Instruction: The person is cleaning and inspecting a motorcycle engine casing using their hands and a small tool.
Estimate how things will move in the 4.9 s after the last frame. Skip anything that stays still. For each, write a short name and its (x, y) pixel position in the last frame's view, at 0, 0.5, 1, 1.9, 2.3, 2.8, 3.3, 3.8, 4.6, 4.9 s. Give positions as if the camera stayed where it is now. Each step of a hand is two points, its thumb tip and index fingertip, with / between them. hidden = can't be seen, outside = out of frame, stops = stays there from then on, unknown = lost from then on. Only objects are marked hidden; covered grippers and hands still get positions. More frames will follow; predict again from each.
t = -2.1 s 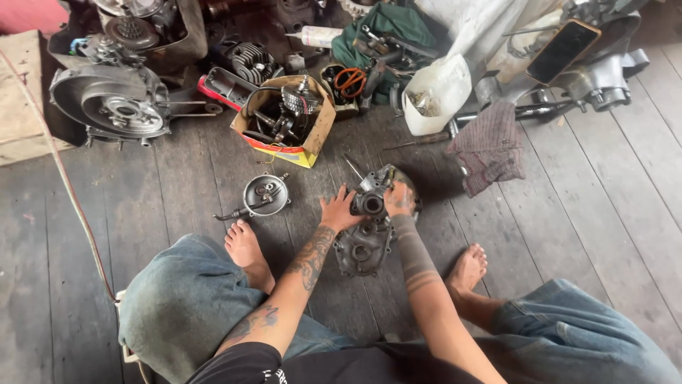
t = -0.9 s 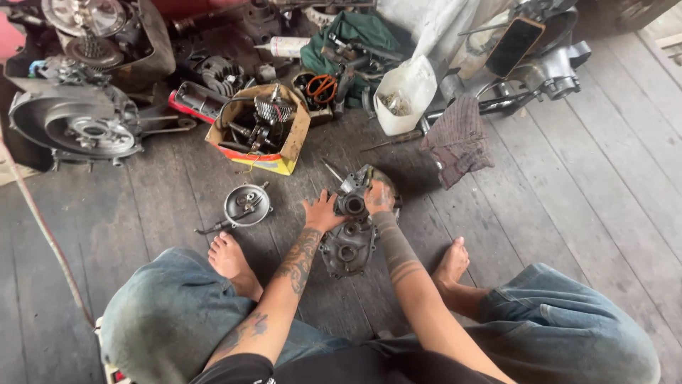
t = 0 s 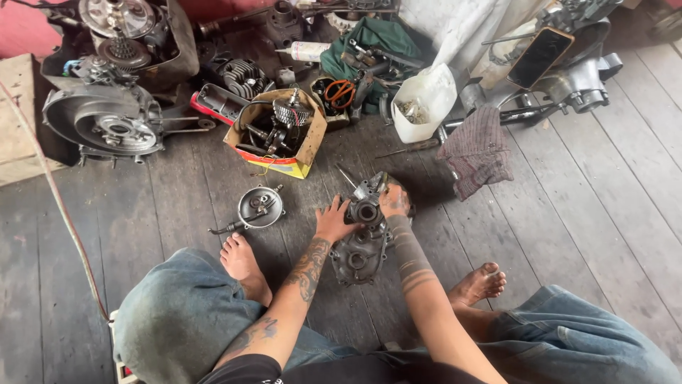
small yellow-handled brush: (387, 183) (388, 185) (387, 189) (382, 192) (383, 188) (383, 183) (383, 178) (387, 168) (389, 173) (385, 185)
right hand: (385, 189)/(382, 198) (387, 191)/(383, 195) (385, 196)/(389, 194) (380, 196)/(383, 193) (383, 192)/(390, 189) (381, 191)/(384, 196) (384, 181)/(383, 186) (383, 183)/(388, 179) (382, 185)/(390, 183) (377, 197)/(386, 196)

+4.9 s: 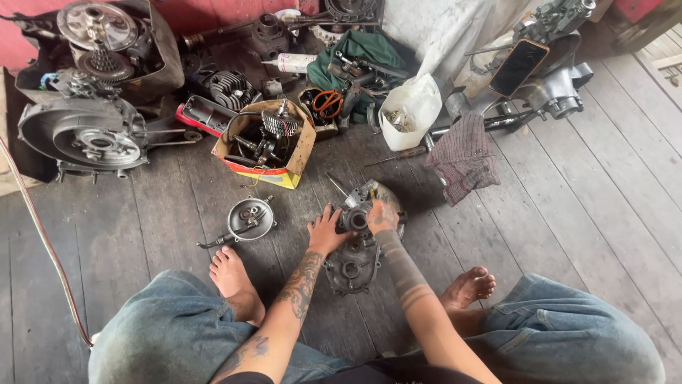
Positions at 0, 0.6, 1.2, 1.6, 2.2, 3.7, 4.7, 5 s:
small yellow-handled brush: (373, 196) (375, 182) (373, 188) (374, 183) (369, 200) (371, 192) (373, 192) (364, 198)
right hand: (366, 208)/(375, 207) (372, 195)/(373, 193) (372, 196)/(374, 197) (373, 193)/(373, 194) (389, 204)/(381, 207) (370, 196)/(376, 192) (376, 201)/(382, 193) (364, 200)/(367, 198)

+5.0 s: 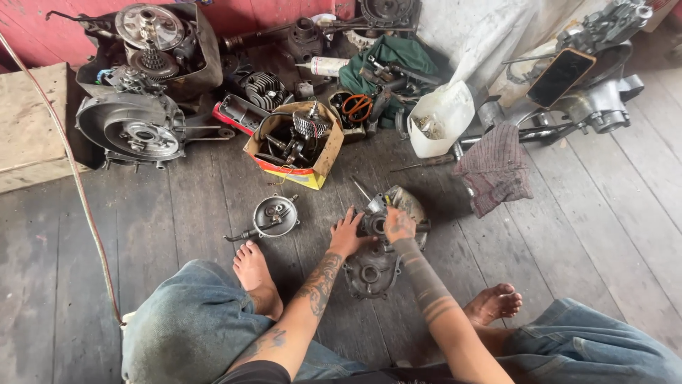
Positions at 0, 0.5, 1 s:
small yellow-handled brush: (388, 203) (397, 199) (398, 188)

